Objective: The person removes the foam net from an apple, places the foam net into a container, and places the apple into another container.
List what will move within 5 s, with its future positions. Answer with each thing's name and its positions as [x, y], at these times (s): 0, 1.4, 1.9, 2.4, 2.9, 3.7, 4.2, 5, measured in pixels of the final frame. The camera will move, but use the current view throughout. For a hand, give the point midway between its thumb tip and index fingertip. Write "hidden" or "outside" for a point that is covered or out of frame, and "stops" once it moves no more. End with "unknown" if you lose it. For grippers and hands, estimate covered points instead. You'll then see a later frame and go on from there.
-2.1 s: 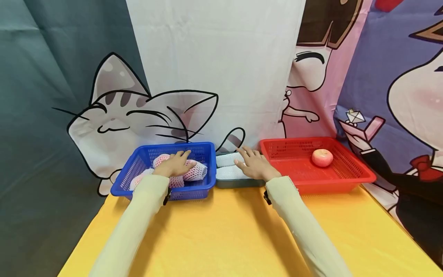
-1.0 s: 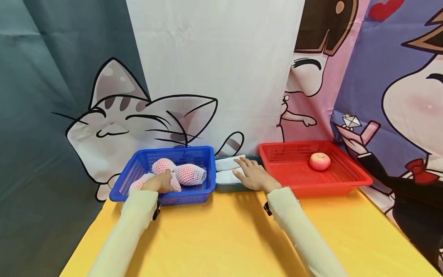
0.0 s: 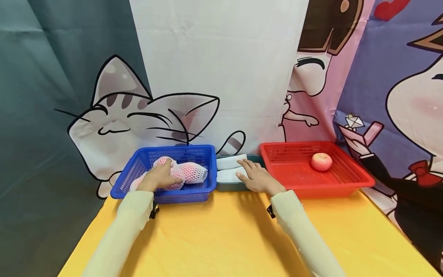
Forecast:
pink apple: [176, 177] [201, 170] [211, 172] [217, 173] [225, 178] [236, 199] [237, 210] [236, 216]
white foam net: [177, 178] [200, 169] [210, 171] [216, 172] [223, 177] [234, 199] [235, 210] [234, 216]
left hand: [174, 171] [200, 167] [212, 171] [217, 171] [224, 177] [238, 201] [238, 211] [237, 215]
right hand: [236, 168] [237, 176] [237, 178] [236, 178] [240, 178] [248, 180] [248, 185] [248, 188]

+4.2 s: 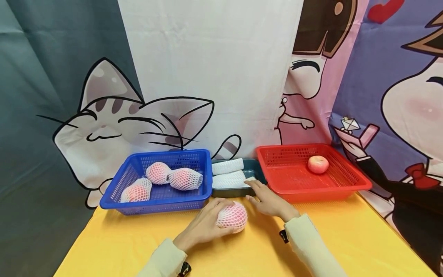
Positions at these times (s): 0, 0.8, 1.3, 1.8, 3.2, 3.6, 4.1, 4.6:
pink apple: [234, 217] [233, 224] [229, 225] [229, 226] [230, 225] [231, 224] [230, 219] [229, 217]
white foam net: [232, 217] [231, 224] [227, 224] [226, 226] [226, 225] [227, 224] [226, 219] [226, 217]
left hand: [235, 218] [234, 223] [228, 216] [218, 215] [222, 224] [222, 225] [219, 220] [219, 218]
right hand: [245, 190] [245, 194] [246, 193] [247, 193] [242, 213] [245, 219] [243, 220] [240, 216]

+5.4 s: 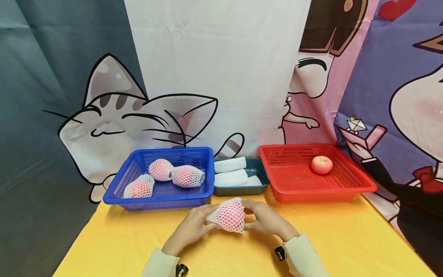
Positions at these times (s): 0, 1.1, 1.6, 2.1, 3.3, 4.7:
pink apple: [231, 215] [234, 220] [234, 220] [235, 220] [237, 221] [248, 208]
left hand: [220, 217] [221, 225] [221, 226] [221, 226] [220, 227] [216, 218]
right hand: [239, 217] [237, 219] [237, 219] [237, 220] [237, 221] [247, 209]

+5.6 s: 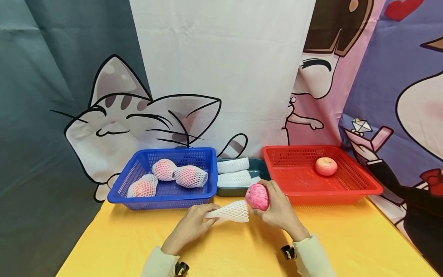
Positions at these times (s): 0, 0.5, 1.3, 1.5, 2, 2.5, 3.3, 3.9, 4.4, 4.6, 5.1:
pink apple: [258, 197] [263, 190] [268, 181] [270, 178] [276, 167] [281, 162] [284, 171] [283, 179] [284, 180] [287, 183] [287, 183]
white foam net: [230, 212] [231, 212] [232, 211] [232, 211] [232, 210] [232, 210] [234, 210] [235, 210] [237, 207] [239, 204] [242, 196]
left hand: [218, 218] [219, 216] [220, 215] [221, 215] [220, 215] [220, 215] [221, 214] [224, 214] [227, 209] [228, 206] [231, 194]
right hand: [255, 199] [259, 192] [263, 180] [264, 177] [272, 166] [278, 161] [281, 174] [283, 182] [282, 181] [281, 178] [278, 170]

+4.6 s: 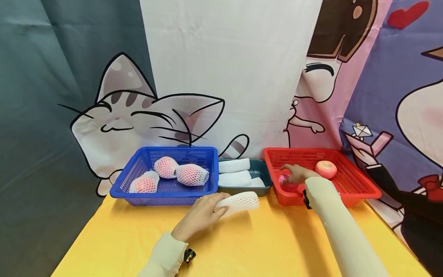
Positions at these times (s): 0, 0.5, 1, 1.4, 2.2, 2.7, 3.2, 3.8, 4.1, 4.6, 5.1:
white foam net: [239, 202] [242, 195] [244, 183] [246, 172] [249, 164] [246, 169] [246, 172] [246, 175] [247, 175] [242, 176] [242, 176]
left hand: [229, 204] [232, 193] [234, 181] [235, 172] [236, 165] [233, 166] [237, 171] [238, 176] [237, 173] [236, 168] [229, 164]
right hand: [281, 179] [278, 171] [276, 169] [275, 169] [268, 178] [260, 189] [258, 196] stops

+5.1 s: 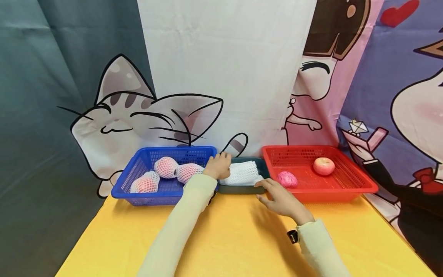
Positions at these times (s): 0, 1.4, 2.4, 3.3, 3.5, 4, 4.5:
apple wrapped in white foam net: [189, 173] [189, 173] [195, 178] [194, 181] [195, 181] [195, 175] [195, 171]
left hand: [229, 163] [200, 167] [194, 173] [192, 178] [193, 179] [193, 176] [195, 170]
right hand: [255, 193] [254, 198] [254, 198] [256, 203] stops

